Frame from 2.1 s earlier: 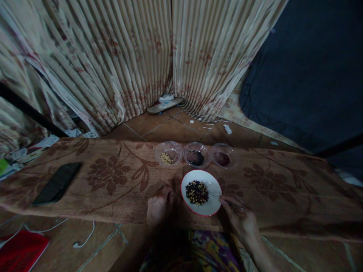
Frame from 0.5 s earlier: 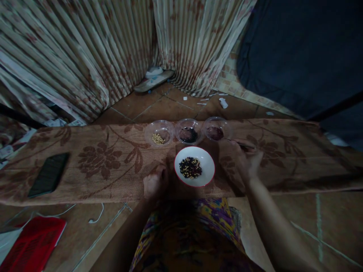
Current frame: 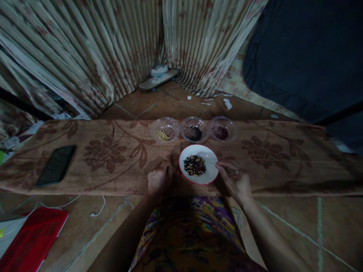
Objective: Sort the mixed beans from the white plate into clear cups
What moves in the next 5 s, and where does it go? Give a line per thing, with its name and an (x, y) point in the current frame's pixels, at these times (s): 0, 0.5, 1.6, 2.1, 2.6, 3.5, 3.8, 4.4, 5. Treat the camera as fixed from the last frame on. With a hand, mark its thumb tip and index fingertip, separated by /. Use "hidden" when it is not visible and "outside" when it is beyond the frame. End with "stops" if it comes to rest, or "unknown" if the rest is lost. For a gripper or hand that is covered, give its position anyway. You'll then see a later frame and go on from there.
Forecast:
metal tweezers: (221, 165) (219, 166) (226, 166) (192, 130) (204, 147) (220, 171) (221, 171) (222, 169) (218, 173)
right hand: (218, 166)/(216, 166) (217, 166)/(214, 166) (222, 167)/(219, 167) (188, 129)/(185, 129) unknown

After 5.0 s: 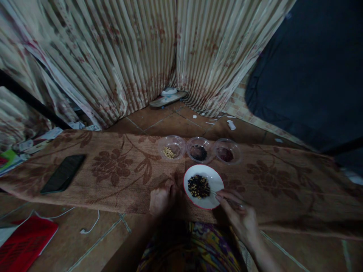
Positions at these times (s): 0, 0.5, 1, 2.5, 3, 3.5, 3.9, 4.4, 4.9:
metal tweezers: (225, 199) (228, 194) (223, 184) (232, 197) (232, 199) (232, 198) (231, 197) (234, 196) (253, 185)
right hand: (219, 198)/(216, 197) (221, 193)/(218, 192) (218, 186)/(215, 185) (229, 199)/(225, 196) (228, 199)/(223, 196) (227, 198)/(224, 196) (228, 197)/(224, 196) (230, 196)/(226, 194) (248, 178)/(244, 178)

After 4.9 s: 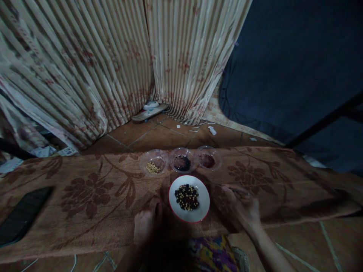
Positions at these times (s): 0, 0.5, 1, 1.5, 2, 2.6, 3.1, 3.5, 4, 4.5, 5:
metal tweezers: (233, 190) (236, 174) (219, 205) (216, 207) (216, 209) (218, 208) (226, 186) (232, 170) (216, 198) (215, 200) (213, 191)
right hand: (227, 183)/(224, 184) (229, 171)/(229, 172) (216, 207)/(214, 204) (213, 208)/(211, 207) (213, 210)/(210, 208) (215, 207)/(213, 205) unknown

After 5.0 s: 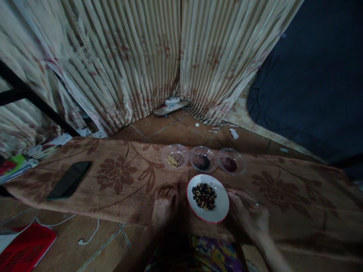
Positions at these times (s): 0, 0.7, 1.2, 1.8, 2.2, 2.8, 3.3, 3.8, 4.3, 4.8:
metal tweezers: (236, 195) (245, 189) (233, 202) (232, 203) (232, 204) (226, 214) (225, 213) (224, 213) (224, 213) (228, 213)
right hand: (229, 194)/(227, 192) (235, 186)/(233, 186) (229, 201)/(226, 199) (228, 202)/(225, 200) (229, 204)/(225, 201) (221, 213)/(217, 211) (221, 212)/(217, 210) (221, 212)/(217, 209) (221, 212)/(217, 210) (224, 212)/(220, 209)

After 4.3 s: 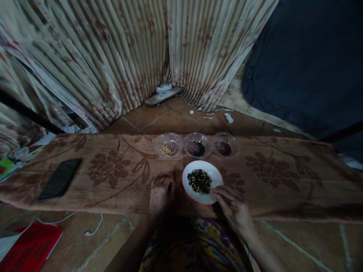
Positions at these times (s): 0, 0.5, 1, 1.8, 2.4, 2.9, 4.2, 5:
metal tweezers: (218, 196) (222, 195) (263, 152) (231, 191) (229, 194) (230, 192) (237, 192) (241, 185)
right hand: (215, 195)/(212, 193) (218, 195)/(214, 192) (256, 151)/(251, 150) (228, 192)/(223, 189) (226, 194)/(222, 193) (226, 194)/(222, 192) (230, 191)/(227, 190) (236, 183)/(233, 183)

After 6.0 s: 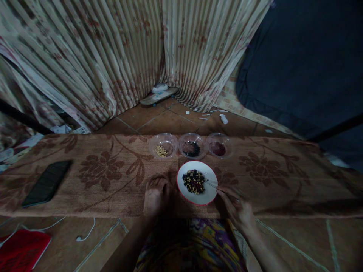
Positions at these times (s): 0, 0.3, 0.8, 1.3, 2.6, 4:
metal tweezers: (222, 191) (222, 192) (221, 192) (221, 193) (227, 191) (253, 166)
right hand: (220, 192)/(215, 190) (219, 193)/(215, 190) (218, 193)/(214, 191) (218, 193)/(214, 191) (224, 191)/(220, 188) (243, 165)/(240, 166)

